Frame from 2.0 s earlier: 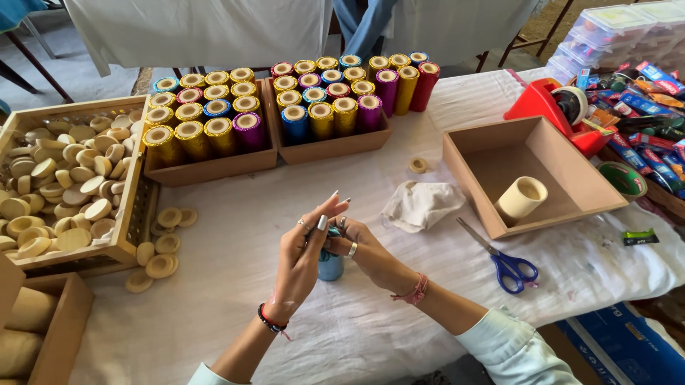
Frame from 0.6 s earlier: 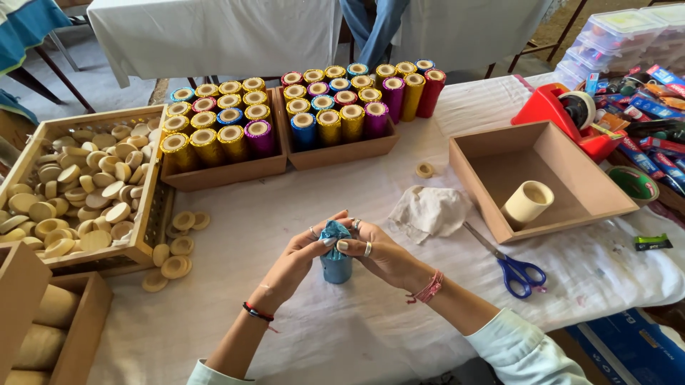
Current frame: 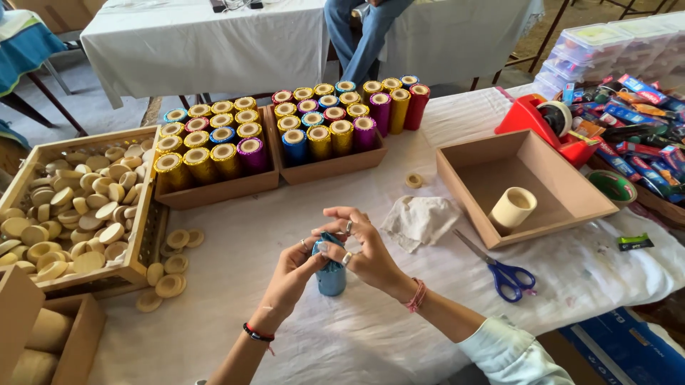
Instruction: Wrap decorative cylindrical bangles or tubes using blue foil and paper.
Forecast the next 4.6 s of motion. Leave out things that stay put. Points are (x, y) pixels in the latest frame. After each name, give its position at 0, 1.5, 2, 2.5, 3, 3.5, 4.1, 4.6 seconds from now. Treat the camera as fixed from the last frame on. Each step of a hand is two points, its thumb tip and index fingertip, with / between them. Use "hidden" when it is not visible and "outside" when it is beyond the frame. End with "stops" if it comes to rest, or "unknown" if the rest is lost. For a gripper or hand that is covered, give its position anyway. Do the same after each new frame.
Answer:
left hand: (325, 254)/(334, 243) (324, 252)/(333, 241) (336, 274)/(344, 250) (344, 285)/(353, 261) (347, 271)/(344, 245) (342, 270)/(337, 236) (346, 276)/(315, 231) (338, 266)/(318, 228)
right hand: (322, 254)/(318, 235) (323, 283)/(331, 219) (327, 279)/(330, 223) (345, 285)/(375, 278) (364, 279)/(407, 217) (342, 266)/(337, 253) (344, 259)/(341, 239) (352, 240)/(343, 234)

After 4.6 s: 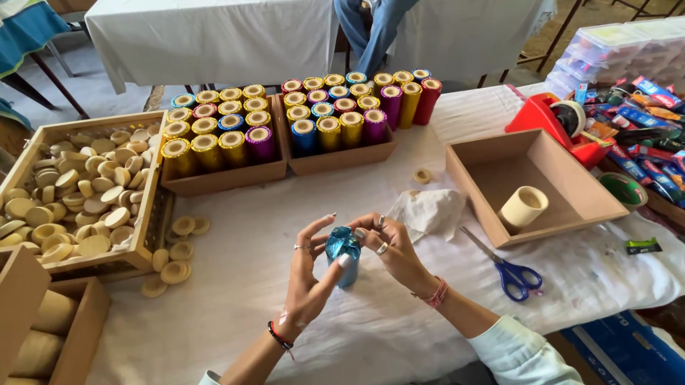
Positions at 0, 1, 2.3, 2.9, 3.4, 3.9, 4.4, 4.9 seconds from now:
left hand: (347, 261)/(327, 220) (334, 253)/(340, 240) (351, 260)/(351, 241) (348, 268)/(346, 240) stops
right hand: (361, 234)/(351, 228) (356, 248)/(353, 243) (355, 247)/(353, 244) (350, 261)/(353, 246) (400, 225)/(404, 217) (642, 137)/(644, 131) (601, 130)/(599, 132) (612, 133)/(612, 131)

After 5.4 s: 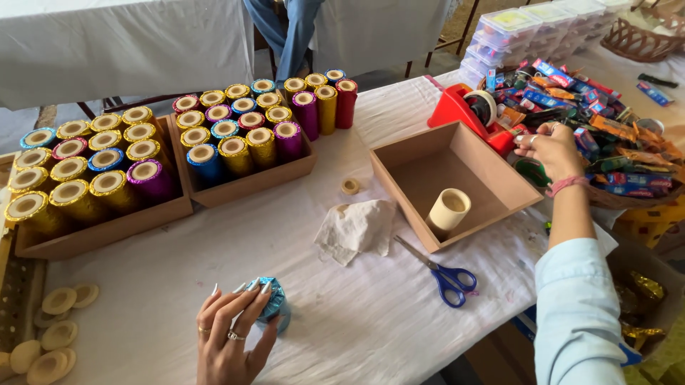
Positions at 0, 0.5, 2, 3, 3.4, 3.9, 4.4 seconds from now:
blue foil-wrapped tube: (272, 304) (266, 307) (254, 320) (252, 324) (251, 321) (253, 310) (282, 313)
left hand: (278, 318)/(267, 291) (275, 322)/(264, 297) (269, 330)/(240, 310) (269, 332)/(239, 305) (269, 329)/(223, 304) (279, 332)/(252, 281) (276, 337)/(254, 297)
right hand: (522, 137)/(537, 131) (432, 191)/(432, 164) (259, 303)/(278, 283) (254, 344)/(258, 300) (257, 334)/(260, 304) (248, 328)/(247, 302) (287, 274)/(273, 286)

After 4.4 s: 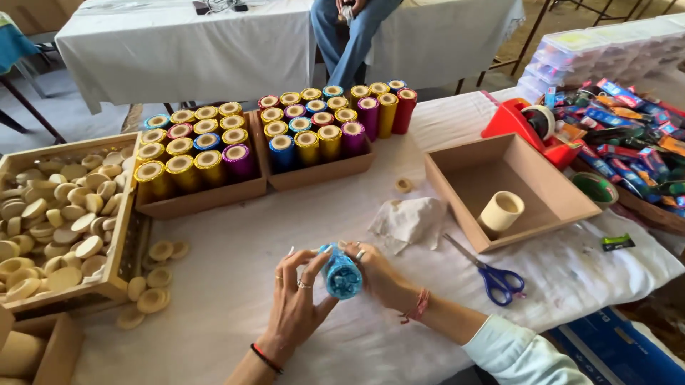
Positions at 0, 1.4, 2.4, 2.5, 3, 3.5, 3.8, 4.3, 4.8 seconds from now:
blue foil-wrapped tube: (341, 274) (306, 269) (316, 270) stops
left hand: (336, 293)/(324, 251) (326, 275)/(294, 237) (312, 248)/(317, 233) (312, 250)/(315, 233) (307, 249)/(310, 241) (308, 245)/(299, 252) (310, 251)/(305, 248) (308, 246)/(301, 250) (318, 246)/(330, 234)
right hand: (346, 243)/(332, 253) (369, 347)/(388, 341) (324, 270)/(322, 251) (325, 272)/(321, 253) (326, 274)/(325, 241) (321, 287)/(321, 244) (324, 286)/(316, 240) (317, 283)/(324, 252) (325, 279)/(327, 258)

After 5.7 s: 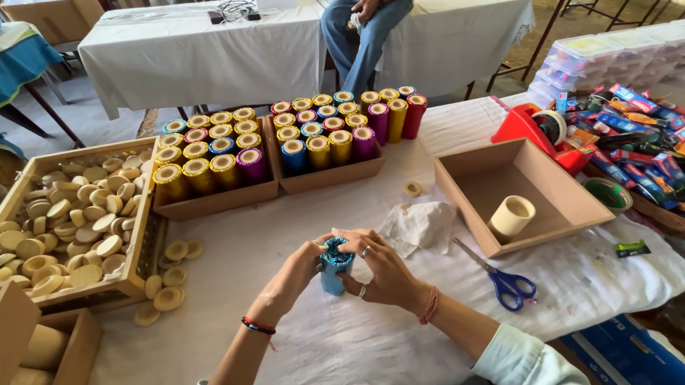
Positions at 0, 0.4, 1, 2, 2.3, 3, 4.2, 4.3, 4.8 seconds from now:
blue foil-wrapped tube: (335, 266) (335, 268) (340, 262) (347, 267) (347, 266) (348, 263) (351, 258) stops
left hand: (317, 247)/(338, 237) (329, 256)/(341, 249) (318, 253)/(323, 241) (337, 261)/(340, 255) (336, 259)/(340, 251) (341, 264)/(333, 230) (339, 249)/(335, 233) (340, 245)/(339, 234) (339, 240)/(343, 233)
right hand: (339, 278)/(341, 249) (338, 280)/(343, 240) (349, 264)/(350, 244) (347, 275)/(352, 256) (347, 273)/(358, 255) (349, 274)/(353, 252) (344, 283)/(356, 233) (344, 281)/(357, 230) (346, 277)/(360, 229)

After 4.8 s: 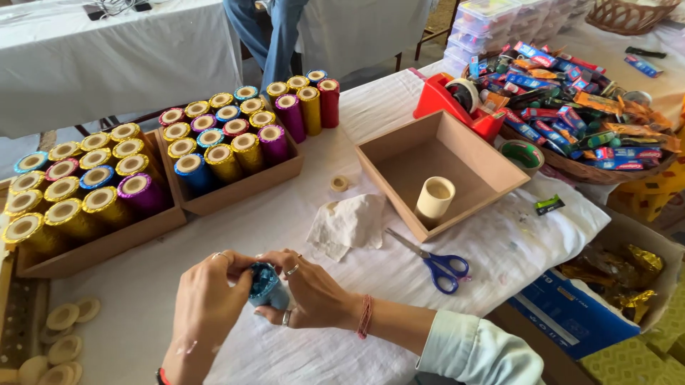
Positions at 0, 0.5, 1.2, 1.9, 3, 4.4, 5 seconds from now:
blue foil-wrapped tube: (268, 289) (259, 289) (255, 297) (256, 292) (255, 296) (257, 304) (255, 309)
round wooden cap: (339, 183) (339, 183) (339, 183) (339, 183) hidden (250, 277) (253, 281)
left hand: (245, 272)/(251, 261) (245, 264)/(245, 249) (253, 277)/(255, 263) (264, 303)/(249, 285) (258, 301)/(248, 288) (257, 305)/(248, 287) (260, 308)/(242, 282)
right hand: (260, 314)/(264, 257) (259, 314)/(264, 257) (260, 312)/(259, 285) (262, 307)/(262, 278) (316, 206)/(316, 193) (258, 295)/(245, 280) (260, 298)/(251, 290)

